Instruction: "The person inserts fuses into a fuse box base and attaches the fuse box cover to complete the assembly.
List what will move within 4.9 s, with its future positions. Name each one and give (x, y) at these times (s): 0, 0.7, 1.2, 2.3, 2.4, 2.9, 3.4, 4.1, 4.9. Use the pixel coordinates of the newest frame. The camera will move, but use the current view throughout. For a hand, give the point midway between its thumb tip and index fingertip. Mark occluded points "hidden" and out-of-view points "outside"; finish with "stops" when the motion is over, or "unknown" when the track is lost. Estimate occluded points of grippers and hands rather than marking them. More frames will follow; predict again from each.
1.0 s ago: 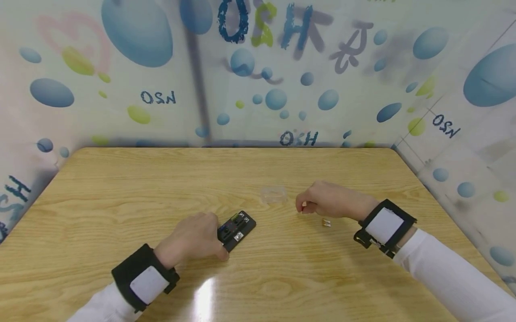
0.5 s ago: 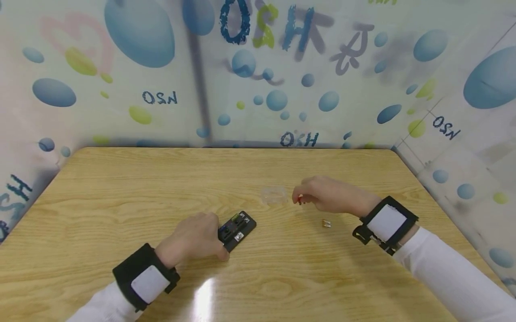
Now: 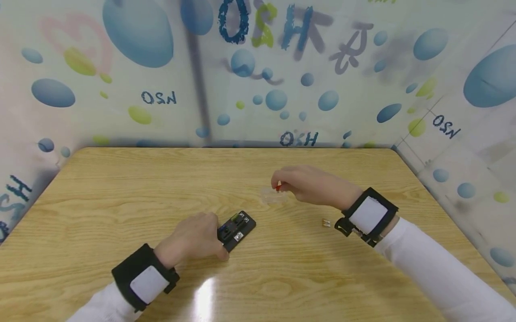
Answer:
red blade fuse: (278, 188) (260, 190) (241, 205) (226, 230) (226, 231) (227, 233) (226, 233) (227, 233) (224, 229)
right hand: (273, 191) (256, 192) (238, 207) (222, 231) (222, 231) (223, 234) (224, 234) (227, 232) (222, 234)

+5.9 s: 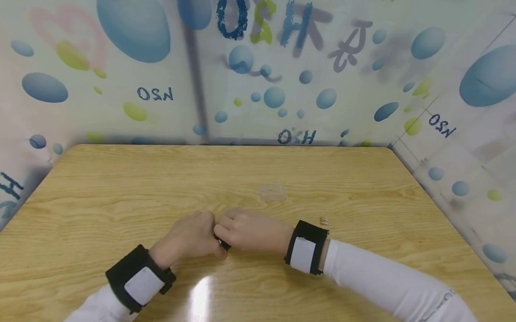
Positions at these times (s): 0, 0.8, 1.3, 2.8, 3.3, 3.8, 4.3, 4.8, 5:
right hand: (220, 232) (221, 234) (222, 234) (281, 185) (293, 195) (303, 210) (312, 222) (319, 223) (319, 222)

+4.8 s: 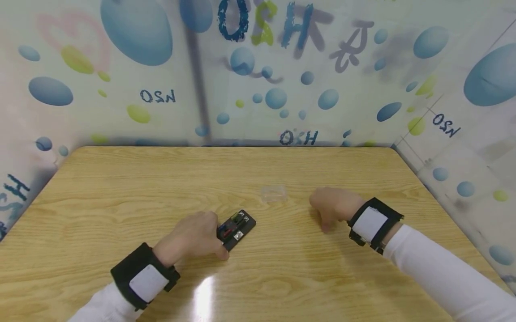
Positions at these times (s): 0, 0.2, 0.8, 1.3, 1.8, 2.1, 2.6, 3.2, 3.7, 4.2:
orange blade fuse: hidden hidden hidden hidden (321, 217) (319, 216) (310, 210) (303, 197) (284, 188) (267, 186)
right hand: (321, 224) (321, 223) (321, 224) (321, 227) (312, 219) (313, 215) (307, 210) (297, 197) (287, 189) (268, 188)

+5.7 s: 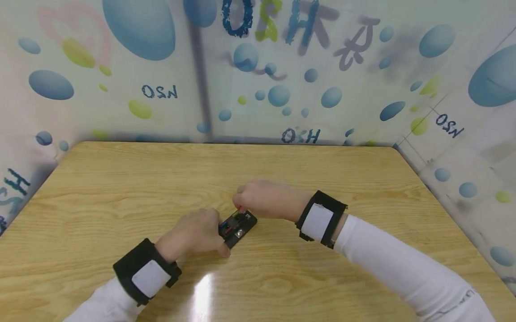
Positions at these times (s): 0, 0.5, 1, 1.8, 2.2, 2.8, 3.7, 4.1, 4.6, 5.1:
right hand: (239, 210) (242, 218) (241, 218) (241, 220) (236, 220) stops

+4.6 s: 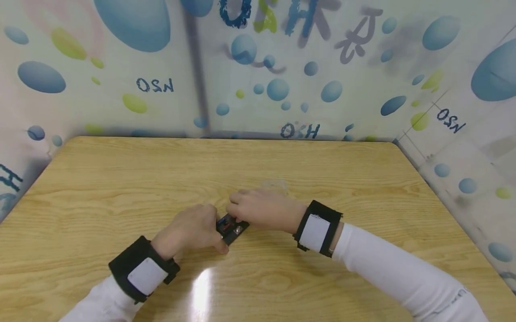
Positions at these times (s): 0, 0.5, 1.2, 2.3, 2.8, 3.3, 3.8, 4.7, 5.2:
right hand: (232, 219) (233, 217) (233, 218) (239, 206) (248, 186) (257, 187) (256, 188) (258, 185) (261, 186)

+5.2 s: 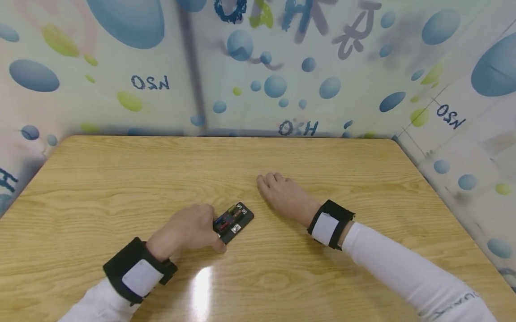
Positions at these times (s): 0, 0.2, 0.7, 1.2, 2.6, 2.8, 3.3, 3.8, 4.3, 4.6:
clear plastic fuse box cover: hidden hidden (268, 186) (265, 181) (250, 170) (243, 174) (237, 178) (226, 200) (224, 216) (224, 216)
right hand: (259, 184) (261, 185) (264, 184) (258, 176) (244, 170) (239, 173) (232, 176) (222, 202) (219, 218) (221, 220)

